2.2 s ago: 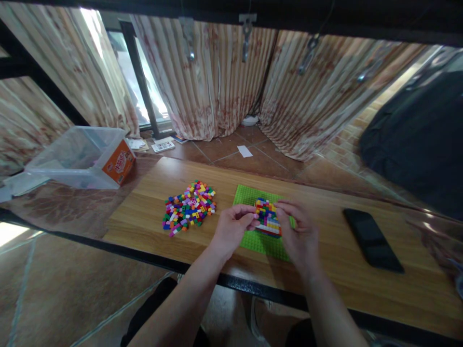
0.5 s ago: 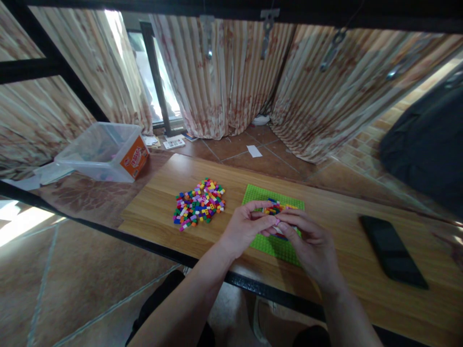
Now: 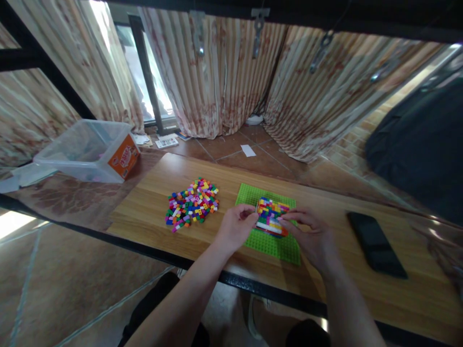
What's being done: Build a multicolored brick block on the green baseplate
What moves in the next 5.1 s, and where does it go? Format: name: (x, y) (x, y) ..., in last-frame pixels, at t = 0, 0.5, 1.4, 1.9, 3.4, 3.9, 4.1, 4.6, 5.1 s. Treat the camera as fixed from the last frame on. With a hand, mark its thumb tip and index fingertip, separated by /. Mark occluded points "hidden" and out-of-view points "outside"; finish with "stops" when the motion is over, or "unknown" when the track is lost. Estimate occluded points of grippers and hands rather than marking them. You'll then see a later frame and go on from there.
left hand: (258, 215)/(258, 212) (258, 221)/(260, 217) (257, 223)/(261, 219) (257, 223)/(262, 220) (206, 195)/(209, 189) (191, 194)/(194, 191) (191, 193)/(193, 192) (191, 190)/(195, 191) (231, 193)/(234, 191)
right hand: (281, 220)/(282, 219) (279, 218)/(281, 218) (286, 210)/(284, 210) (277, 210)/(280, 209) (233, 215)/(227, 213) (221, 214)/(216, 214) (221, 214)/(215, 214) (226, 215)/(220, 215) (234, 210)/(234, 200)

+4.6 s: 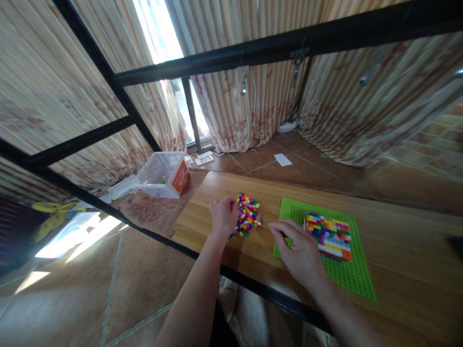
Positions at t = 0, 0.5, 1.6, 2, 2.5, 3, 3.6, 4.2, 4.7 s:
small yellow brick: hidden hidden (317, 223) (319, 222) (320, 222) (326, 224) (324, 225) (348, 237) (339, 236)
dark blue brick: hidden (278, 215) (313, 219) (314, 218) (315, 225) (319, 228) (314, 226) (301, 222) (303, 224)
left hand: (235, 204)/(238, 204) (278, 208)/(281, 206) (321, 228)/(312, 221) (325, 232)/(318, 220) (322, 232)/(322, 222) (323, 231)/(326, 224) (318, 231)/(319, 221) (305, 226)/(307, 220) (307, 228)/(309, 222)
right hand: (274, 230)/(268, 230) (282, 225)/(281, 215) (320, 227)/(318, 215) (319, 228)/(319, 222) (325, 229)/(323, 226) (328, 228)/(322, 227) (333, 225)/(317, 224) (352, 236)/(344, 239) (341, 233)/(339, 236)

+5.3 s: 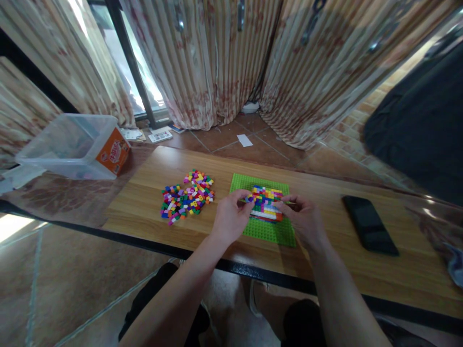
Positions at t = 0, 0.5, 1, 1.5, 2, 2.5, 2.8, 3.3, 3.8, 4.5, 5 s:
magenta brick: hidden hidden (259, 196) (266, 201) (289, 195) (279, 204) (277, 203) hidden hidden hidden hidden
dark blue brick: (250, 200) (249, 199) (257, 199) (263, 202) (262, 200) hidden hidden hidden hidden (261, 202) (266, 199)
left hand: (251, 203)/(255, 199) (251, 205)/(254, 198) (259, 202)/(264, 193) (267, 206)/(266, 202) (263, 204)/(262, 201) (258, 201)/(257, 198) (257, 202)/(258, 199) (256, 203)/(257, 199) (257, 203)/(258, 201) (261, 203)/(265, 199) (273, 208)/(268, 202)
right hand: (273, 202)/(280, 202) (271, 201)/(278, 201) (278, 199)/(272, 196) (269, 201)/(264, 204) (290, 197)/(288, 197) (278, 205)/(277, 204) (278, 203)/(277, 204) (285, 198)/(283, 200) (275, 197)/(278, 198) (286, 197)/(281, 194) (270, 203)/(266, 202)

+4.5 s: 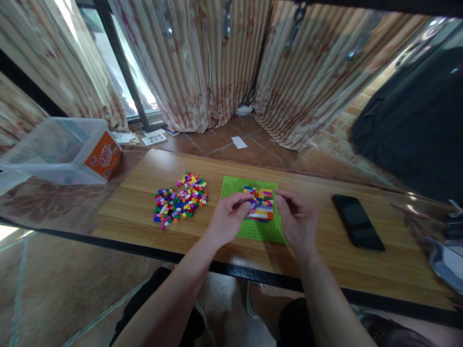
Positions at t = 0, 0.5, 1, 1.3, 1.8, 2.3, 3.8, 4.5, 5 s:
yellow brick: hidden (260, 204) (260, 205) (275, 198) (272, 207) (272, 205) hidden hidden hidden
left hand: (253, 204)/(256, 200) (263, 208)/(259, 203) (262, 209)/(260, 205) (260, 208)/(259, 203) (254, 205)/(252, 199) (252, 204)/(251, 201) (255, 209)/(254, 203) stops
right hand: (277, 197)/(272, 194) (261, 204)/(258, 203) (260, 205)/(257, 206) (277, 200)/(273, 200) (273, 206)/(271, 206) (271, 204)/(272, 203) (274, 197)/(270, 198) (259, 205)/(253, 203) (269, 202)/(264, 200)

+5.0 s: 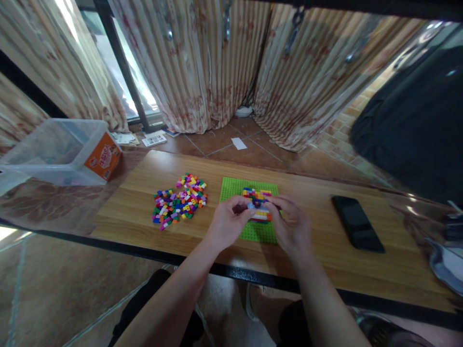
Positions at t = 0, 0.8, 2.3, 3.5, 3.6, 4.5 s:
dark blue brick: (258, 204) (271, 208) hidden hidden hidden hidden
light blue brick: (250, 206) (247, 204) (238, 197) (182, 186) (186, 188) (212, 189)
pale yellow-green brick: hidden hidden hidden (205, 210) (205, 210) (276, 208)
left hand: (256, 211)/(253, 210) (250, 209)/(250, 206) (241, 201)/(241, 197) (188, 184)/(186, 183) (192, 185)/(190, 182) (220, 190)/(217, 189)
right hand: (269, 204)/(264, 201) (274, 209)/(270, 210) (281, 196)/(280, 197) (206, 210)/(205, 211) (206, 211)/(203, 211) (278, 208)/(277, 208)

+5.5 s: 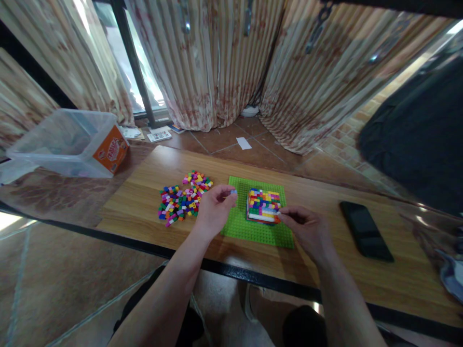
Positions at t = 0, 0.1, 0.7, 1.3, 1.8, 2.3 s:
light blue brick: (234, 192) (234, 192) (238, 195) (267, 207) (274, 209) (271, 210)
left hand: (241, 194)/(238, 192) (240, 194)/(238, 192) (241, 198)/(241, 195) (268, 211)/(270, 207) (273, 213)/(276, 206) (268, 212)/(270, 211)
right hand: (278, 213)/(279, 213) (279, 214)/(279, 213) (278, 214)/(280, 213) (290, 207)/(292, 210) (290, 204)/(287, 210) (275, 203)/(273, 209)

